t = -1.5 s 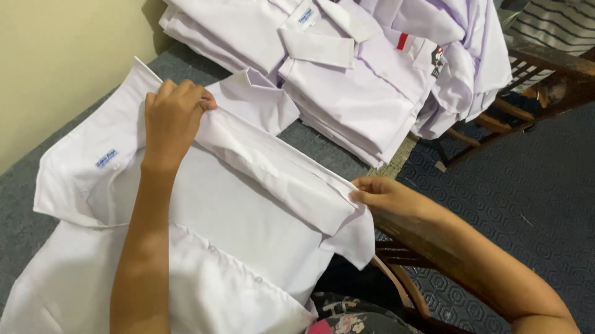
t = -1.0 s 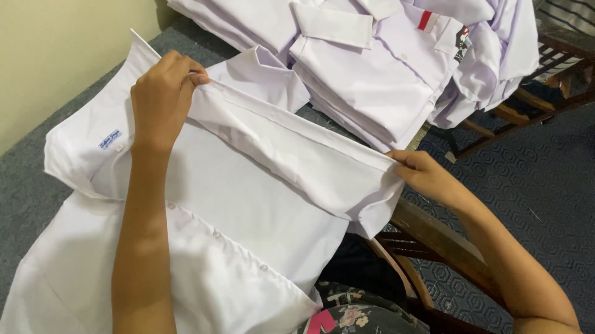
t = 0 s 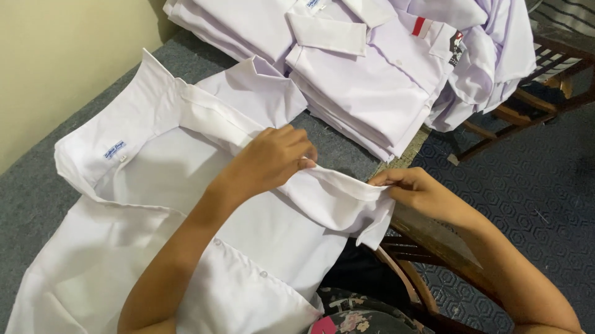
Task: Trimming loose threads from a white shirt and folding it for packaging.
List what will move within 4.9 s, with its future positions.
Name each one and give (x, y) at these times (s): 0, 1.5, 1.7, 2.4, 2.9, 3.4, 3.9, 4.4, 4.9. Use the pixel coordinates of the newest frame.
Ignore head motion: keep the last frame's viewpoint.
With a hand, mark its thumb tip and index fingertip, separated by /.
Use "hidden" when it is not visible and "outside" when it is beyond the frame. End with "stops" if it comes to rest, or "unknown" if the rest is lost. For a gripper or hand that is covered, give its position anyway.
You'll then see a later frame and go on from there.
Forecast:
left hand: (317, 165)/(312, 152) (354, 212)/(346, 199) (355, 215)/(346, 202) (374, 230)/(369, 223) (368, 219)/(362, 218) (361, 216)/(359, 213) (385, 258)/(402, 270) (330, 172)/(337, 150) (348, 197)/(359, 183)
right hand: (388, 190)/(364, 187) (370, 188)/(374, 207) (365, 189)/(368, 211) (377, 188)/(376, 212) (378, 189)/(371, 205) (377, 189)/(365, 201) (366, 189)/(374, 211) (384, 212)/(378, 218) (386, 208)/(371, 205)

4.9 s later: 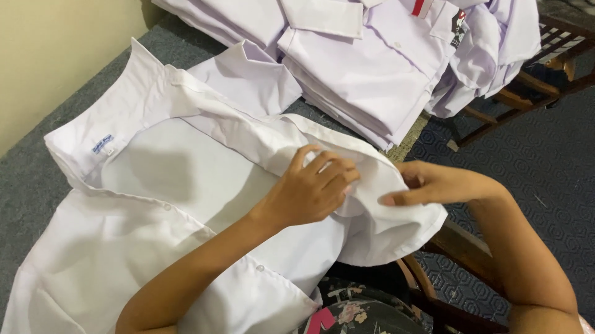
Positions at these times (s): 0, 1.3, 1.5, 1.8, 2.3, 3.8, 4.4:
white short-sleeved school shirt: (218, 199) (225, 197) (224, 198) (222, 197) (222, 197) (205, 236) (191, 238)
left hand: (346, 189)/(357, 174) (383, 260)/(366, 235) (391, 258)/(359, 239) (376, 242)/(360, 246) (366, 261)/(358, 260) (115, 166)/(122, 169) (102, 131)/(94, 130)
right hand: (385, 200)/(370, 196) (377, 167)/(360, 166) (370, 173)/(353, 164) (368, 174)/(350, 165) (371, 174)/(365, 169) (151, 149)/(153, 138) (243, 141)/(250, 139)

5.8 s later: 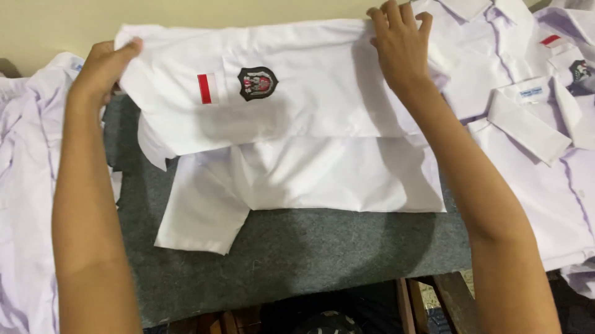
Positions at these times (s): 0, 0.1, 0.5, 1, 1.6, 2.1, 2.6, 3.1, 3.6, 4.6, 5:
white short-sleeved school shirt: (288, 135) (285, 137) (288, 142) (287, 143) (277, 187) (283, 189) (283, 195) (288, 199) (291, 190) (287, 190) (286, 188)
left hand: (143, 45)/(138, 59) (129, 40)/(128, 45) (161, 186)/(164, 188) (183, 200)/(165, 204) unknown
right hand: (380, 42)/(375, 21) (373, 56)/(367, 30) (388, 224)/(390, 197) (419, 217)/(419, 203) (434, 264)/(430, 254) (449, 229)/(455, 221) (461, 244)/(464, 232) (389, 248)/(383, 239) (353, 244)/(355, 238) (397, 275)/(391, 267) (319, 253)/(314, 214)

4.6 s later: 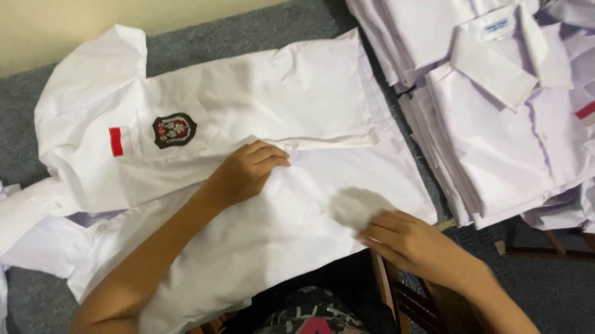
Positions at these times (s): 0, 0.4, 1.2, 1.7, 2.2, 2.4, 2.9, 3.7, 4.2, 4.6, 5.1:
left hand: (267, 161)/(287, 165) (270, 163)/(289, 144) (269, 162)/(287, 149) stops
right hand: (364, 250)/(358, 241) (280, 238)/(269, 197) (299, 204)/(291, 172) (363, 155)/(380, 125) (332, 183)/(329, 146) (370, 149)/(390, 112) (336, 202)/(343, 155) (351, 179)/(356, 178) (360, 211)/(369, 212) (402, 189)/(395, 192) (448, 166)/(412, 141)

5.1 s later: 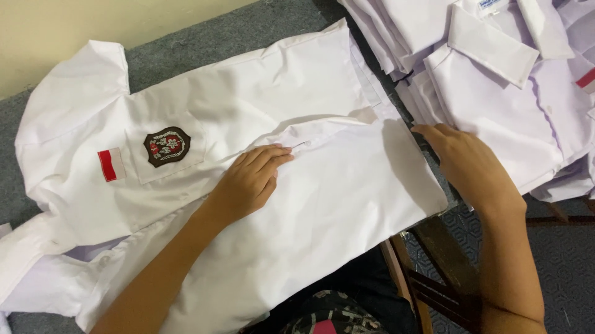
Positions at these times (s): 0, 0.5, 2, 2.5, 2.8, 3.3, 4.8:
left hand: (270, 169)/(291, 157) (273, 171)/(291, 158) (272, 173)/(291, 160) (274, 167)/(292, 160) (277, 169)/(289, 160) (280, 174)/(292, 162) (114, 274)/(113, 247)
right hand: (455, 154)/(415, 132) (371, 211)/(375, 181) (331, 319)/(312, 302) (257, 305)/(230, 266) (310, 230)/(293, 195) (373, 183)/(368, 155) (184, 271)/(175, 261)

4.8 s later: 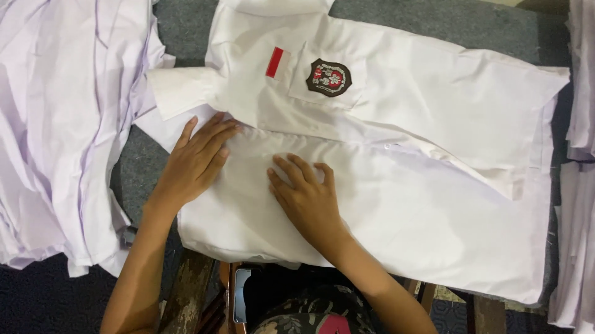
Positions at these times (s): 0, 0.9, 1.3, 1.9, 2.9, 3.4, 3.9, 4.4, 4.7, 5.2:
white short-sleeved school shirt: (358, 144) (352, 145) (352, 145) (350, 147) stops
left hand: (230, 150)/(238, 129) (230, 162)/(254, 144) (246, 172)/(251, 142) (173, 79)/(181, 78) (270, 27)/(263, 18) (256, 2)/outside (364, 68)/(385, 45) (374, 78)/(386, 51) stops
right hand: (273, 186)/(271, 173) (317, 244)/(306, 218) (504, 224)/(515, 203) (566, 169)/(568, 163) (549, 93)/(565, 75) (561, 38)/(567, 50) (400, 96)/(399, 69) (522, 119)/(545, 99) (396, 165)/(396, 129) (468, 153)/(478, 131)

